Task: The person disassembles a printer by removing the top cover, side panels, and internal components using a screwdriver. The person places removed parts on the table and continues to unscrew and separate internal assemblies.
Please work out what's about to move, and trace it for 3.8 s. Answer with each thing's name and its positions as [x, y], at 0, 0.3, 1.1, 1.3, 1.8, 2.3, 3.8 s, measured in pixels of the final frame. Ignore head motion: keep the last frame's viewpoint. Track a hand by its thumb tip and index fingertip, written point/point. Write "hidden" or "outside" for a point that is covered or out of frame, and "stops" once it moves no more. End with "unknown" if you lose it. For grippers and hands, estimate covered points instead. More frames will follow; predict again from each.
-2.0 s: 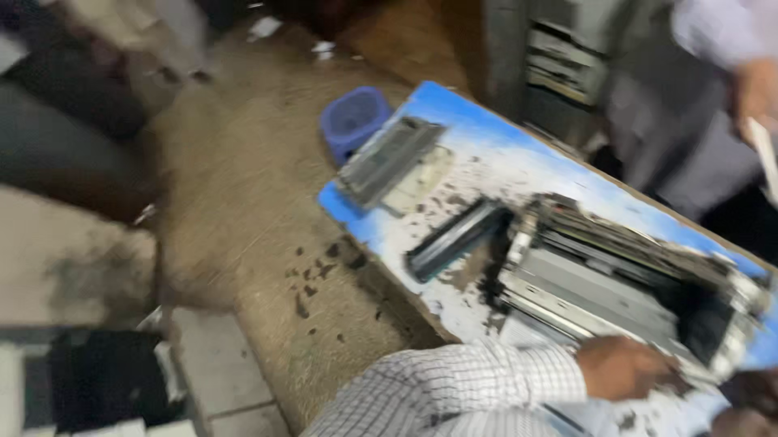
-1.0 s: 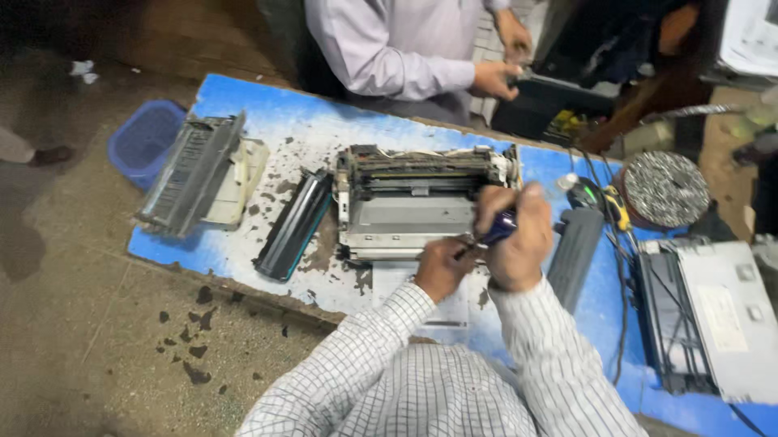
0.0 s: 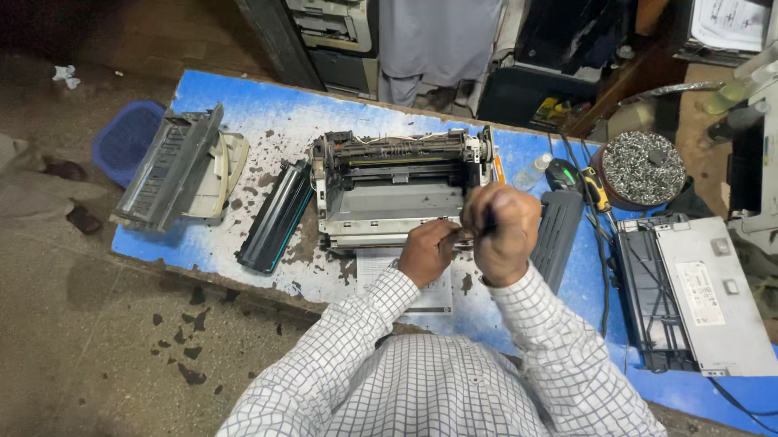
long blue-handled screwdriver: [489, 223] [486, 209] [465, 216] [477, 215] [487, 207] [469, 214] [537, 248]
left hand: [457, 233]/[461, 228] [452, 231]/[458, 221] [461, 230]/[458, 226] [461, 232]/[463, 225] [466, 233]/[461, 225] [470, 230]/[469, 219] [393, 259]/[403, 280]
right hand: [503, 196]/[480, 216] [516, 163]/[466, 211] [494, 154]/[463, 186] [479, 172]/[464, 218] [503, 144]/[479, 206] [491, 229]/[471, 209] [465, 250]/[465, 240]

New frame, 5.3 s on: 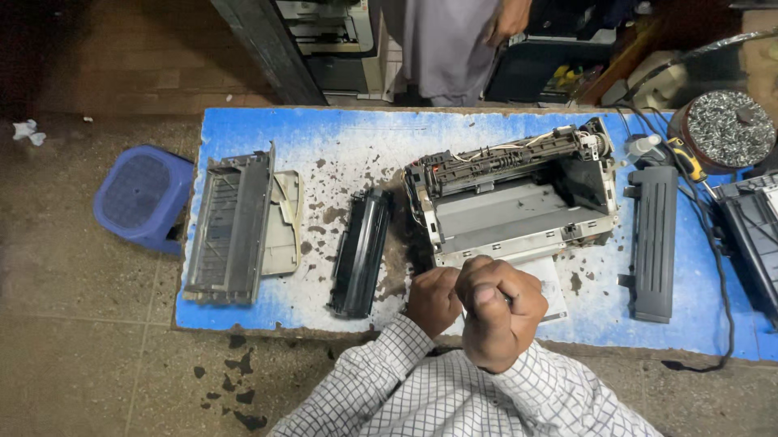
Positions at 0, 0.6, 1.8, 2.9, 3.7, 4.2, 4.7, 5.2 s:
long blue-handled screwdriver: hidden [478, 280] [491, 272] [484, 298] [477, 277] [437, 281] [431, 260] [454, 248]
left hand: [457, 281]/[459, 273] [459, 274]/[459, 271] [460, 278]/[460, 276] [463, 282]/[460, 282] [456, 286]/[461, 281] [444, 285]/[446, 283] [436, 281]/[432, 272] [443, 271]/[445, 270]
right hand: [491, 279]/[479, 290] [512, 257]/[463, 267] [461, 265]/[458, 269] [521, 292]/[472, 283] [471, 288]/[460, 268] [459, 302]/[461, 282] [451, 298]/[448, 272] [460, 282]/[466, 259]

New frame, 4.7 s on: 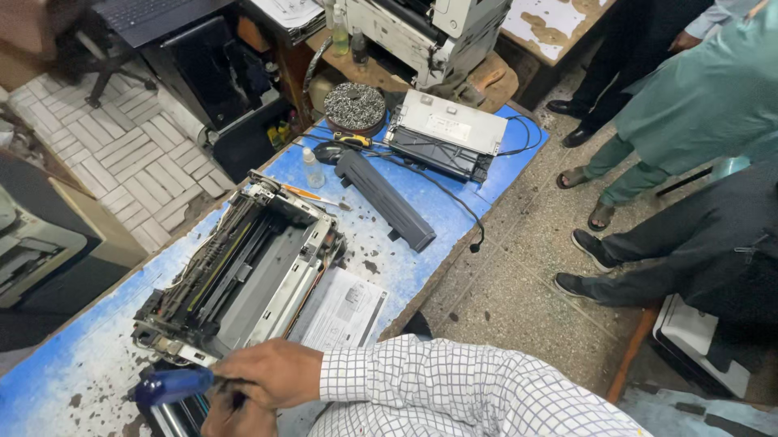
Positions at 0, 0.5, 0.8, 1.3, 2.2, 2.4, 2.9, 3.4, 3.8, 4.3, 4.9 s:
long blue-handled screwdriver: [194, 385] [215, 350] [254, 328] [247, 328] hidden hidden [235, 336] [231, 339] [242, 312] [234, 328] [235, 327]
left hand: [256, 376]/[249, 371] [242, 368]/[244, 365] [253, 361]/[249, 355] [254, 363]/[247, 354] [243, 353]/[249, 352] [237, 352]/[240, 354] [251, 346]/[242, 341] [250, 348]/[242, 350] [277, 371]/[273, 368] [274, 369]/[278, 354] [276, 365]/[275, 350]
right hand: [247, 390]/[218, 377] [240, 372]/[219, 356] [247, 360]/[209, 358] [217, 375]/[188, 355] [101, 411]/[137, 408] [178, 381]/[188, 347] [234, 363]/[206, 376] [172, 356]/[184, 345] [156, 282]/[185, 330] [165, 386]/[183, 336] [219, 376]/[201, 365]

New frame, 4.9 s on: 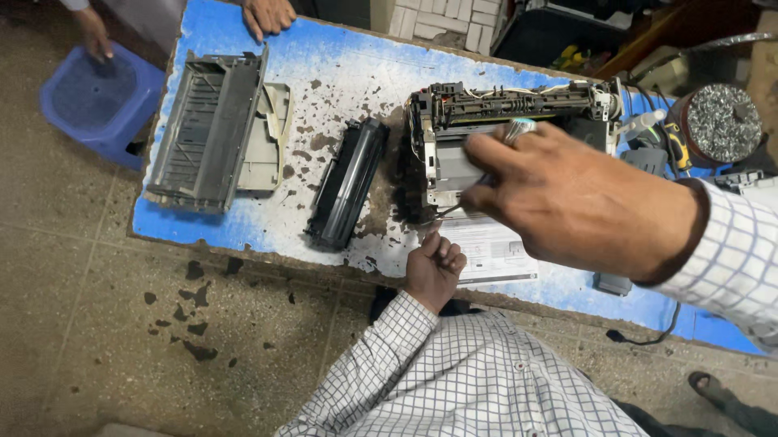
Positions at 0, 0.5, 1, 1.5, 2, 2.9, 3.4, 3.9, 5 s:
long blue-handled screwdriver: [479, 188] [475, 173] [507, 186] [648, 259] [647, 243] [676, 249] [676, 249] [676, 249] [674, 239]
white and black printer panel with label: [748, 185] [748, 185] [748, 185] [748, 185] [748, 185] outside outside outside [752, 235]
small black-handled screwdriver: hidden hidden hidden hidden hidden outside outside [625, 232] [442, 269]
left hand: [433, 232]/[442, 222] [437, 234]/[438, 230] [443, 233]/[448, 230] [531, 284]/[526, 275] [585, 223]/[591, 220] [738, 250]/[736, 244] [755, 249]/[757, 242] [602, 242]/[587, 228] [442, 272]/[429, 262]
right hand: [495, 230]/[492, 206] [525, 111]/[500, 149] [599, 125]/[508, 185] [672, 252]/[679, 247] [685, 249]/[711, 223] outside outside outside [658, 250]/[676, 236]

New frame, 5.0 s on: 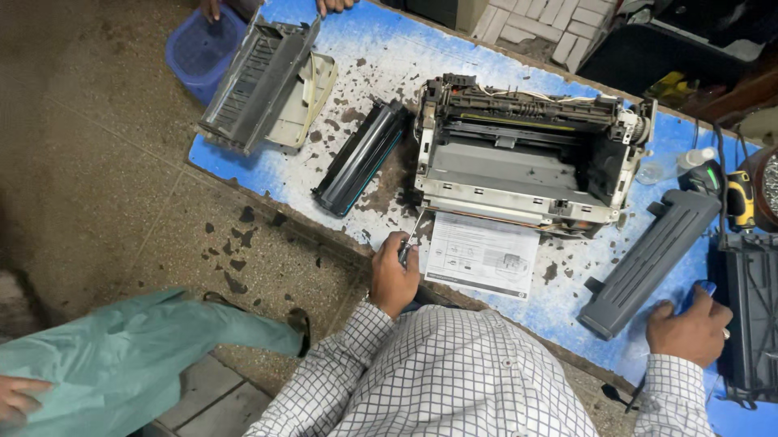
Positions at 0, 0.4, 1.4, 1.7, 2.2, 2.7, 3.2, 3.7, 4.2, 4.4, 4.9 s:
long blue-handled screwdriver: [695, 303] [692, 307] [528, 209] [527, 217] [503, 180] [451, 177] [435, 182] [445, 180] [443, 179] [446, 181] [448, 187]
small black-handled screwdriver: [408, 240] [410, 235] [412, 222] [412, 222] [415, 220] [415, 218] [422, 224] [423, 226] [423, 219] stops
left hand: [415, 247]/[407, 234] [412, 245]/[409, 233] [415, 244]/[415, 228] [415, 243]/[414, 231] [417, 246]/[416, 227] [418, 239]/[417, 221] [423, 243]/[419, 222] [423, 246]/[415, 210] stops
right hand: [668, 307]/[694, 299] [678, 311]/[712, 300] [590, 228]/[524, 203] [574, 218]/[515, 207] [543, 164]/[498, 181] [457, 152]/[458, 160] [449, 148]/[459, 181] [463, 148]/[467, 183] [465, 152]/[468, 182] [467, 155]/[469, 183] [466, 168]/[474, 194]

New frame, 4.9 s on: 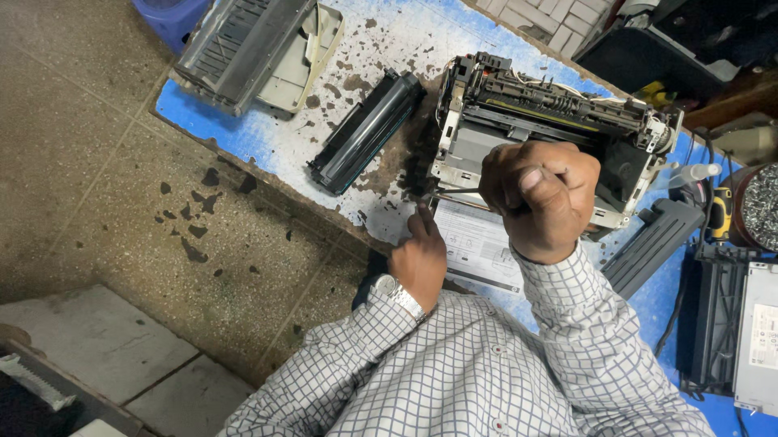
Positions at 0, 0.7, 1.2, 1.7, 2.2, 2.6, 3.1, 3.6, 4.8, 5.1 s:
long blue-handled screwdriver: [484, 189] [502, 190] [490, 181] [527, 189] [512, 184] [510, 183] [512, 167] [494, 182] [469, 200] [494, 162]
small black-handled screwdriver: [430, 211] [433, 214] [434, 217] [437, 222] [434, 221] [437, 218] [429, 218] [426, 218] [417, 219] [415, 219]
left hand: [425, 233]/[417, 203] [429, 235]/[430, 218] [433, 237]/[434, 226] [437, 234]/[437, 229] [436, 232]/[439, 230] [437, 230]/[439, 223] [435, 226]/[434, 220] [428, 227]/[433, 217] [419, 227]/[423, 209] [420, 227]/[425, 208]
right hand: [534, 177]/[520, 203] [566, 148]/[540, 182] [563, 148]/[538, 186] [584, 175]/[531, 202] [637, 127]/[572, 161] [593, 141]/[536, 179] [595, 131]/[525, 174] [584, 135]/[521, 158] [506, 204]/[493, 186] [459, 172]/[473, 141]

